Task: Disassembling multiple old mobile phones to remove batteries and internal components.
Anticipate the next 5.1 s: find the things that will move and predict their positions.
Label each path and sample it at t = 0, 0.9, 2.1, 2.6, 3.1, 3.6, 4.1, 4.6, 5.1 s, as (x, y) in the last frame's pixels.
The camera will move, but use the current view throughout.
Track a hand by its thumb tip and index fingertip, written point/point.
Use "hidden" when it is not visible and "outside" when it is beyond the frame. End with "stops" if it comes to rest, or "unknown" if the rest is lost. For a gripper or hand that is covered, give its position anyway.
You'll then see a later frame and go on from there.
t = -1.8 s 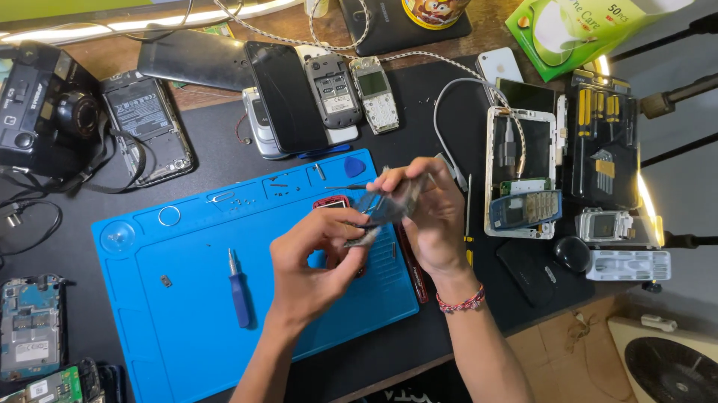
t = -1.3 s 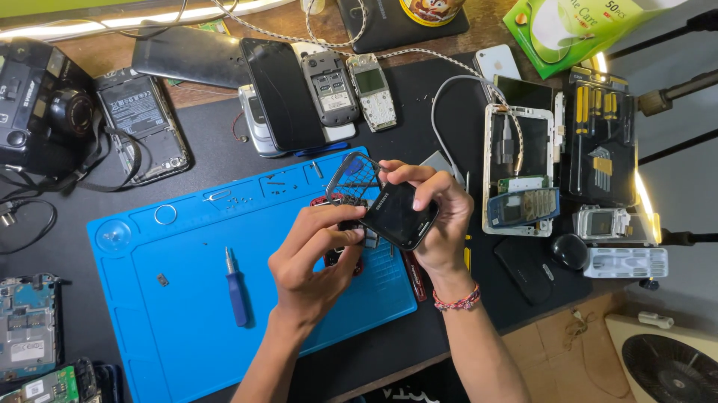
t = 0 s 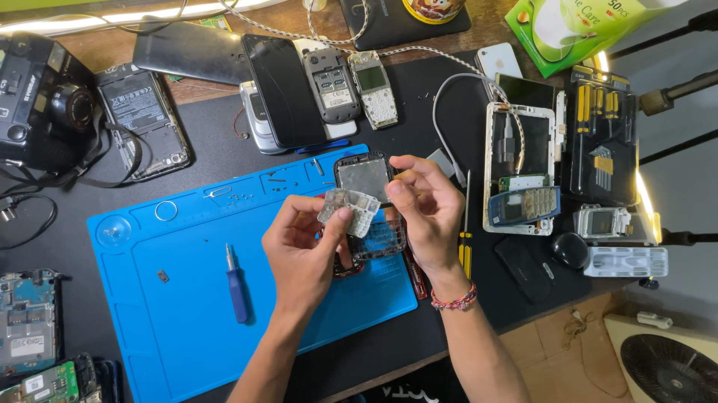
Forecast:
black phone front frame: (369, 201) (368, 166) (358, 178) (346, 187) (350, 176) (351, 183) (351, 186) (353, 196) (371, 197)
silver QWERTY keypad: (350, 210) (327, 187) (354, 207) (347, 214) (352, 204) (354, 210) (355, 214) (360, 224) (375, 224)
left hand: (346, 209)/(336, 209) (318, 195)/(331, 204) (340, 207)/(332, 199) (339, 207)/(329, 215) (358, 211)/(345, 199) (347, 213)/(342, 205) (350, 213)/(345, 216) (343, 212)/(344, 229) (393, 238)/(375, 221)
right hand: (394, 183)/(395, 162) (389, 177)/(405, 148) (383, 189)/(394, 154) (358, 208)/(379, 159) (366, 208)/(385, 154) (367, 206)/(378, 158) (360, 216)/(372, 168) (376, 204)/(374, 177) (392, 204)/(388, 176)

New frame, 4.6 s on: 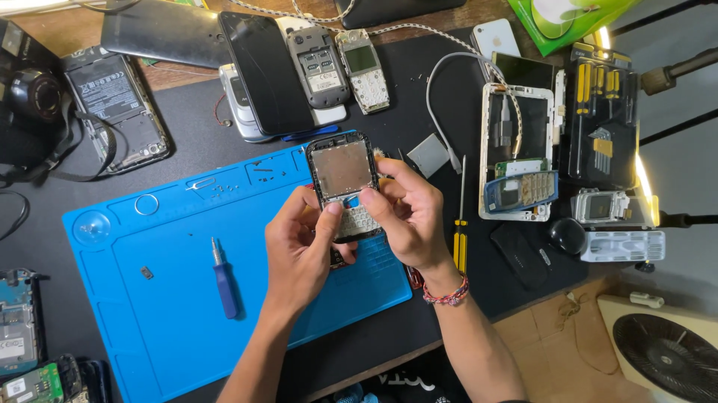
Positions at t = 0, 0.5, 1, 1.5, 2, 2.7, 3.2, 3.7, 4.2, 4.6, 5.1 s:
black phone front frame: (346, 186) (365, 187) (452, 206) stops
silver QWERTY keypad: (353, 215) (369, 215) (450, 235) (447, 231) stops
blue phone front cover: (522, 191) (522, 191) (522, 191) (504, 192) (518, 204) (416, 176) (402, 177) (392, 208) (374, 204) stops
green circuit board with white pad: (521, 168) (521, 168) (521, 168) (521, 168) (487, 179) (420, 200) (405, 194) (408, 194) (422, 176) (432, 171) (421, 177)
left hand: (335, 203)/(335, 221) (388, 229)/(368, 211) (448, 227)/(432, 205) (512, 212)/(508, 184) (532, 213)/(549, 204) (412, 236)/(379, 204) (383, 222)/(357, 193) (380, 227)/(351, 189) (343, 198)/(340, 203) (337, 194)/(334, 187) (339, 196)/(336, 189)
right hand: (369, 194)/(367, 165) (386, 194)/(382, 163) (476, 225)/(485, 200) (555, 217)/(556, 166) (565, 211)/(565, 201) (437, 210)/(423, 218) (430, 222)/(465, 155) (425, 222)/(441, 170) (446, 197)/(444, 164) (462, 195)/(463, 155) (432, 215)/(463, 172)

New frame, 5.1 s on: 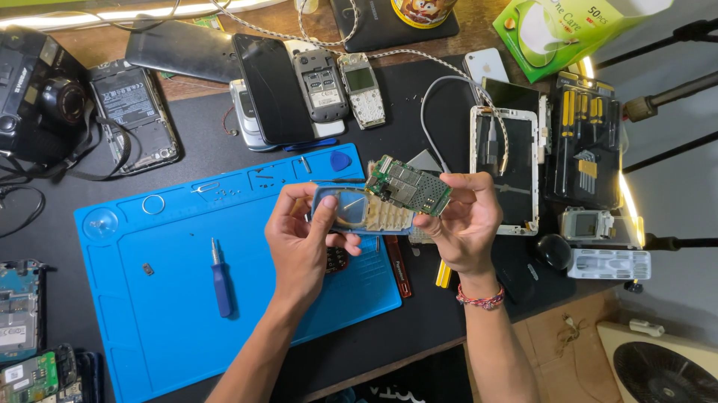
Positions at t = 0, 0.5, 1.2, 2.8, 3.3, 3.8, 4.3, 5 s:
blue phone front cover: (362, 212) (366, 215) (376, 220) stops
green circuit board with white pad: (409, 186) (409, 188) (422, 183) (427, 168) stops
left hand: (330, 197)/(328, 192) (333, 200)/(331, 194) (343, 203)/(342, 199) stops
right hand: (418, 220)/(448, 181) (421, 218)/(442, 178) (460, 176)/(441, 198) (457, 179)/(443, 178) (455, 180)/(445, 172) (455, 180)/(446, 171) (452, 183)/(447, 174) (447, 184)/(443, 175)

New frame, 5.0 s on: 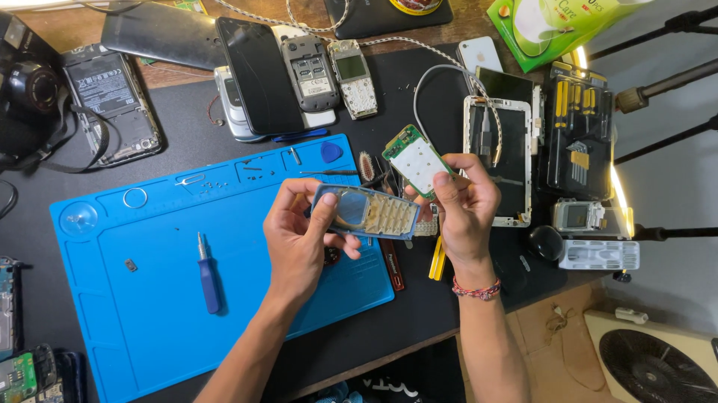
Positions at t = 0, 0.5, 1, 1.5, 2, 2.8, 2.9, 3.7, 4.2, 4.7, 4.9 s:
blue phone front cover: (365, 213) (364, 212) (364, 211) (367, 209) (417, 201) (481, 206) (482, 193) stops
green circuit board with white pad: (417, 161) (420, 160) (420, 159) (415, 170) (444, 209) (514, 203) stops
silver flip phone screen half: (579, 215) (579, 215) (579, 215) (579, 215) (579, 215) (579, 215) (579, 215) (579, 215) (599, 217) (545, 180) (532, 171)
left hand: (331, 194)/(332, 189) (330, 193)/(329, 189) (332, 194)/(330, 188) (344, 200)/(332, 187) (419, 204)/(396, 176) (494, 202)/(495, 184) (492, 196)/(497, 176) (579, 232)/(596, 207) (606, 217)/(629, 202) (565, 170)/(572, 152) (550, 151)/(553, 139)
right hand: (441, 175)/(436, 166) (442, 176)/(437, 167) (442, 176)/(439, 165) (429, 187)/(432, 176) (452, 218)/(468, 218) (533, 227)/(552, 227) (527, 230)/(544, 223) (605, 239)/(663, 222) (610, 237)/(678, 215) (612, 197)/(614, 174) (598, 174)/(587, 161)

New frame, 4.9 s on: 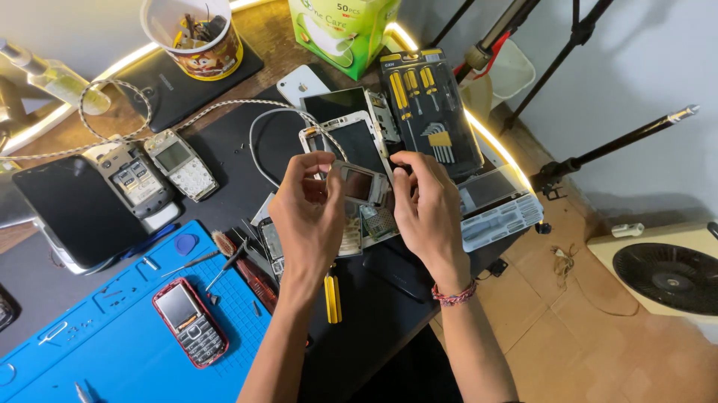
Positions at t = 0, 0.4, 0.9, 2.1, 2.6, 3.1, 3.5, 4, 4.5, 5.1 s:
silver flip phone screen half: (360, 185) (350, 179) (347, 183) (161, 313) (150, 307) (147, 302) (200, 379) (200, 379) (197, 386) outside
silver flip phone body with antenna: (383, 119) (382, 120) (363, 119) (240, 255) (239, 245) (258, 250) (228, 271) (226, 285) (216, 312) (204, 306)
left hand: (335, 174)/(333, 161) (322, 164)/(321, 155) (307, 165)/(310, 156) (102, 360)/(85, 323) (96, 349)/(46, 308) (74, 356)/(37, 318) (89, 344)/(85, 333) (92, 366)/(94, 361) outside outside
right hand: (403, 171)/(393, 160) (375, 155)/(386, 157) (392, 157)/(389, 161) (158, 238)/(167, 236) (171, 245)/(181, 216) (176, 243)/(172, 227) (136, 279)/(131, 263) (132, 327)/(126, 296) (112, 379)/(96, 369) (89, 396)/(84, 363)

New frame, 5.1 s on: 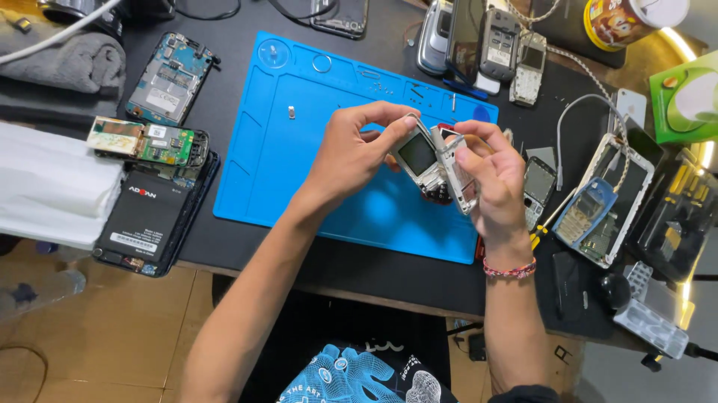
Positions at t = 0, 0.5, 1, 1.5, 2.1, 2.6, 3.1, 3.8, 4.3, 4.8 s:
silver flip phone screen half: (416, 153) (452, 118) (434, 119) (423, 122) (411, 109) (409, 110) (413, 103) (417, 109) stops
silver flip phone body with antenna: (458, 170) (479, 146) (471, 150) (476, 140) (473, 121) (475, 128) (498, 134) (498, 132) (490, 135) (473, 141)
left hand: (416, 121)/(422, 114) (435, 99)/(444, 85) (437, 128)/(436, 100) (432, 111)/(434, 97) (410, 116)/(416, 56) (418, 132)/(408, 59) (438, 129)/(417, 52) (447, 137)/(422, 56) stops
right hand: (458, 150)/(458, 128) (458, 143)/(473, 125) (446, 140)/(458, 140) (478, 132)/(477, 110) (462, 167)/(489, 93) (460, 155)/(482, 102) (513, 140)/(475, 117) (524, 132)/(482, 101) (515, 139)/(478, 103) (471, 135)/(470, 118)

